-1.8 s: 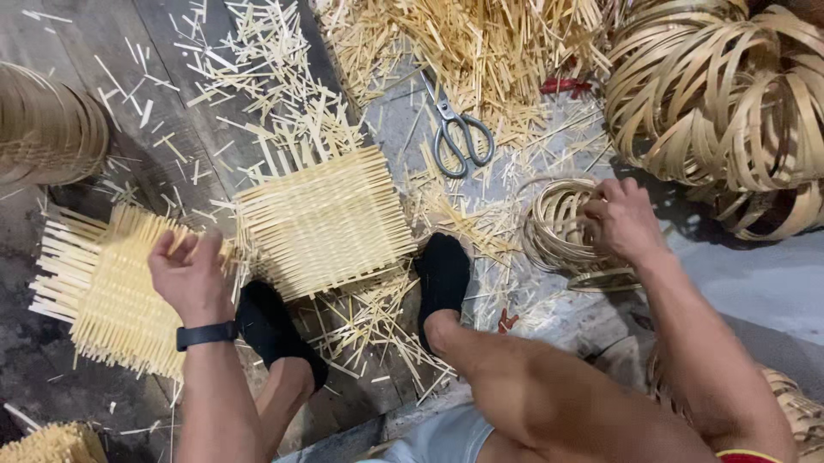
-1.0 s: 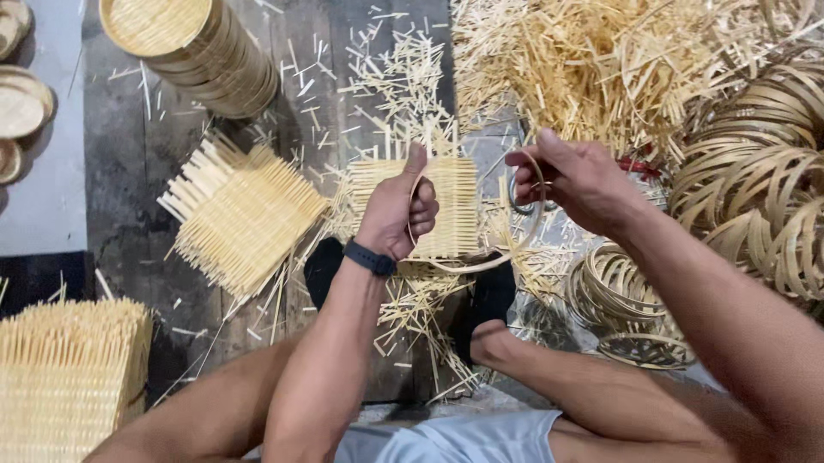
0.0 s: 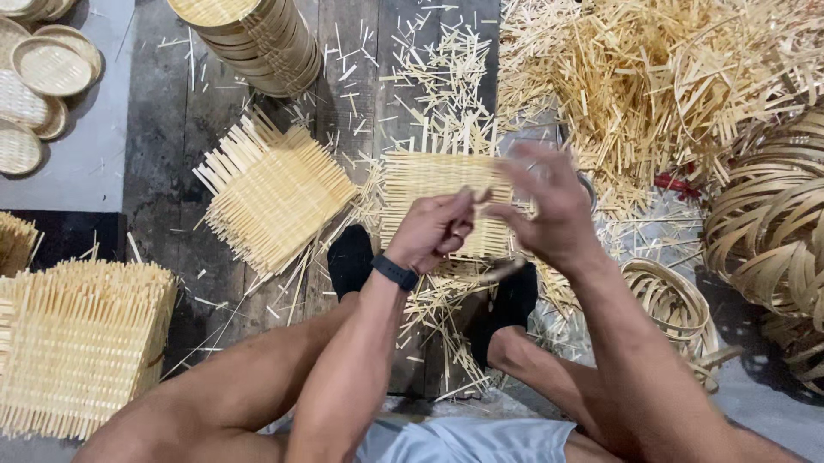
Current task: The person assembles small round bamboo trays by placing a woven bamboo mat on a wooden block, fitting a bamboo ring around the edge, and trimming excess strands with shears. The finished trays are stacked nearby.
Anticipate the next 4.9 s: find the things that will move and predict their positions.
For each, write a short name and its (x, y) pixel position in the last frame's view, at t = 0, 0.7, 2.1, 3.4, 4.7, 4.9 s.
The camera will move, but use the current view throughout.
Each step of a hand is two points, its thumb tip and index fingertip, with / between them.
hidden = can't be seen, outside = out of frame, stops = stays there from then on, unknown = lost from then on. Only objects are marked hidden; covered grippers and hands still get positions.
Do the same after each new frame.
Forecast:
thin bamboo rim strip: (496, 270) (497, 337) (454, 249) (441, 207) (466, 194) (448, 196)
woven bamboo mat (tray base): (444, 193) (444, 193) (444, 193) (444, 193) (467, 178) (454, 178)
left hand: (467, 187)/(476, 213) (443, 159)/(460, 230) (394, 153)/(394, 181) (399, 203)/(394, 197) (449, 168)/(448, 167) (447, 167)/(445, 167)
right hand: (498, 199)/(517, 166) (472, 229)/(473, 216) (531, 179)/(515, 202) (482, 202)/(488, 194) (426, 248)/(428, 207) (440, 218)/(439, 198)

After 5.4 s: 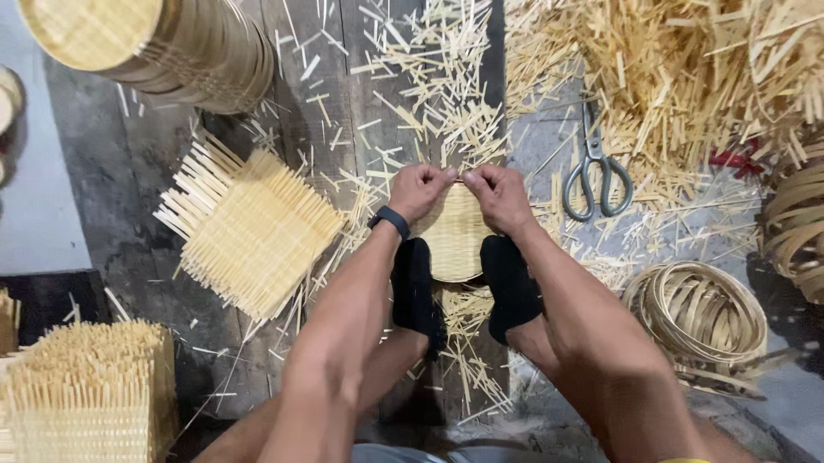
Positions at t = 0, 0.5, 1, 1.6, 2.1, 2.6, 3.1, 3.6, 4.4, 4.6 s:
thin bamboo rim strip: (456, 229) (446, 229) (465, 248) (454, 242) (459, 240) (460, 241) (468, 246) (466, 245) (469, 250) (476, 254)
woven bamboo mat (tray base): (456, 231) (447, 232) (476, 266) (467, 246) (471, 242) (470, 244) (480, 243) (480, 245) (485, 249) (491, 249)
metal shears: (595, 162) (595, 162) (595, 162) (577, 189) (574, 247) (552, 256) (545, 237) (538, 234) (539, 236) (531, 235)
left hand: (452, 175)/(440, 186) (439, 174)/(430, 186) (455, 278)/(465, 272) (480, 253)/(435, 215) (472, 260)/(455, 211) (475, 273)/(466, 212) (482, 266)/(475, 225) (486, 272)/(469, 220) (488, 278)/(444, 226) (479, 280)/(464, 225)
right hand: (465, 177)/(468, 189) (454, 169)/(463, 195) (640, 270)/(656, 267) (561, 228)/(595, 206) (550, 274)/(561, 285) (533, 278)/(552, 287) (546, 249)/(570, 236) (536, 252)/(568, 237) (542, 249)/(568, 230) (531, 244)/(560, 236)

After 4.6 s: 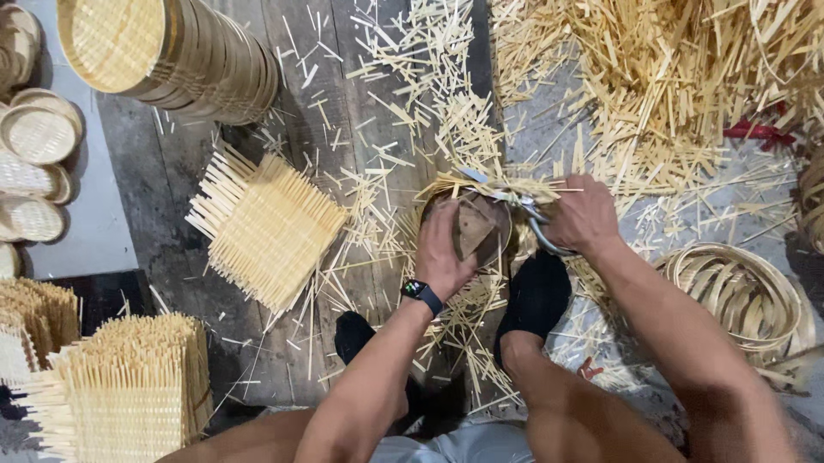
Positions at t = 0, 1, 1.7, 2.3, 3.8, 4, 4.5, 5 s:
thin bamboo rim strip: (466, 228) (454, 224) (455, 223) (458, 226) (471, 240) (468, 244) (473, 239) (462, 228)
woven bamboo mat (tray base): (466, 221) (454, 224) (454, 224) (457, 227) (468, 241) (466, 245) (472, 239) (462, 227)
round wooden block: (469, 228) (457, 224) (458, 223) (460, 226) (470, 245) (468, 247) (472, 237) (462, 228)
metal shears: (528, 206) (541, 208) (534, 206) (537, 208) (610, 174) stops
left hand: (472, 254)/(451, 199) (471, 258)/(476, 215) (475, 253)/(457, 192) (462, 268)/(479, 207) (451, 189)/(449, 185) (433, 234)/(425, 229) (429, 236)/(431, 230) (436, 245)/(439, 245)
right hand: (533, 215)/(566, 206) (541, 221)/(566, 195) (538, 223)/(566, 206) (550, 220)/(570, 204) (502, 237)/(525, 221) (509, 247)/(512, 242) (515, 247)/(510, 247) (496, 245)/(497, 251)

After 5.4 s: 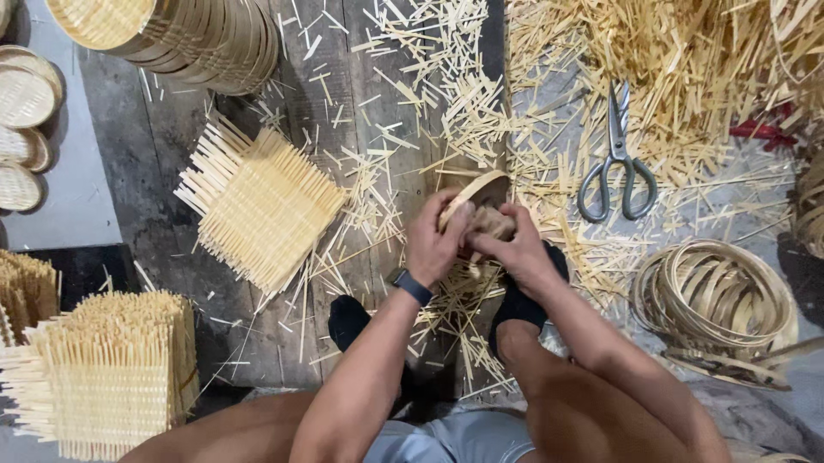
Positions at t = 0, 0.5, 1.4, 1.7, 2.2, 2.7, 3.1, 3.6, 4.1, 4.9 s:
thin bamboo rim strip: (471, 195) (431, 194) outside outside hidden hidden hidden hidden hidden hidden
woven bamboo mat (tray base): (471, 199) (431, 194) outside outside outside outside outside outside hidden hidden
round wooden block: (487, 219) (521, 215) (522, 235) (523, 236) (523, 247) hidden hidden hidden (459, 224) (446, 220)
tall stack of bamboo trays: (167, 39) (167, 39) (167, 39) (167, 39) (148, 0) outside outside outside hidden hidden
left hand: (466, 207)/(457, 187) (388, 161)/(396, 191) (146, 31)/(152, 15) (125, 44)/(131, 37) (283, 79)/(295, 94) outside/(219, 8) outside (412, 101)/(408, 90) (416, 226)/(412, 212) (297, 242)/(272, 210)
right hand: (474, 240)/(501, 206) (554, 241)/(532, 203) (547, 254)/(528, 230) (550, 249)/(527, 230) (548, 245)/(533, 219) (543, 224)/(531, 211) (543, 216)/(529, 208) (539, 177)/(520, 172) (486, 235)/(487, 232) (588, 221)/(587, 205)

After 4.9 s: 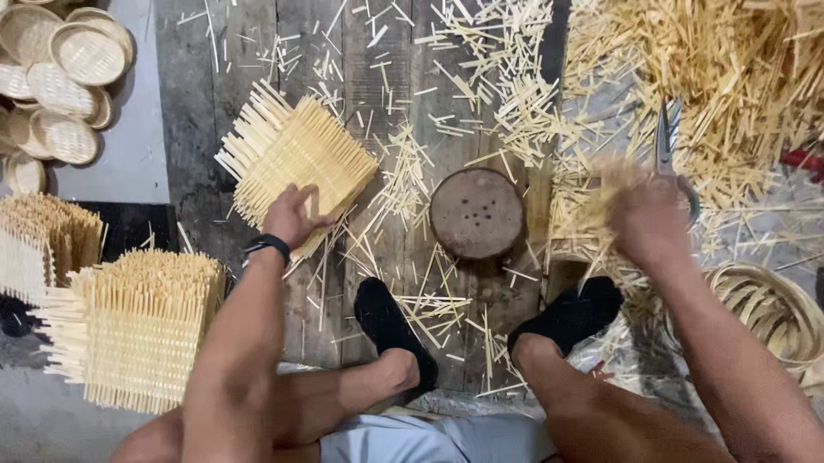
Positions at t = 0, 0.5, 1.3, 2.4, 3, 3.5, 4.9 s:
square woven bamboo mat: (299, 165) (482, 207) (477, 188) (479, 211) (492, 222) (488, 204) (488, 204)
thin bamboo rim strip: hidden hidden hidden hidden hidden outside (486, 292)
left hand: (330, 217)/(309, 184) (460, 262)/(481, 250) (384, 201)/(381, 196) (429, 216)/(408, 196) (436, 199)/(403, 175) (465, 209)/(453, 181) (429, 170)/(425, 201)
right hand: (618, 226)/(617, 212) (545, 231)/(537, 202) (567, 189)/(572, 186) (661, 244)/(687, 231) (774, 349)/(793, 346) outside (557, 180)/(559, 206)

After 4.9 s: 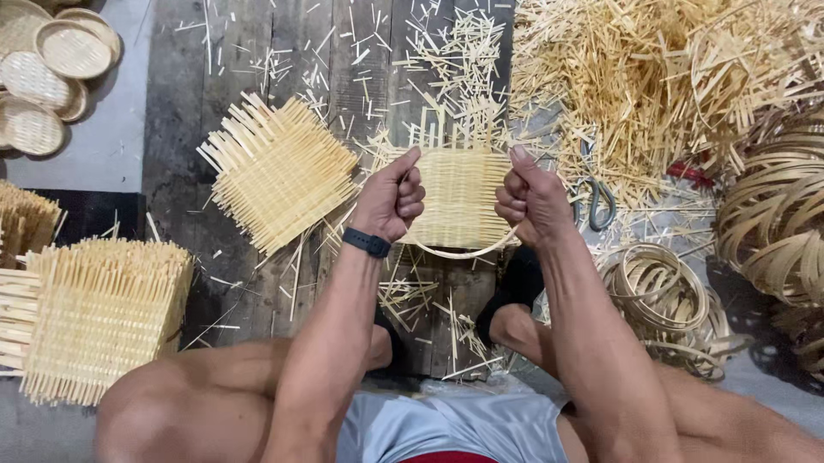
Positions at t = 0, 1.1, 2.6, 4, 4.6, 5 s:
round wooden block: hidden hidden hidden (439, 212) (461, 187) (469, 193)
metal shears: (591, 193) (591, 193) (591, 193) (562, 220) (544, 224) (525, 203)
square woven bamboo mat: (458, 193) (458, 193) (447, 199) (443, 209) (465, 174) (474, 181)
thin bamboo rim strip: (461, 255) (447, 205) (449, 203) (438, 212) (460, 185) (467, 192)
left hand: (413, 153)/(409, 178) (409, 201)/(402, 197) (446, 165)/(445, 170) (467, 229)/(452, 179) (476, 216)/(450, 159) (467, 227)/(472, 172)
right hand: (514, 156)/(515, 180) (485, 194)/(491, 189) (447, 186)/(456, 167) (549, 226)/(570, 224) (540, 242)/(553, 230) (536, 216)/(547, 207)

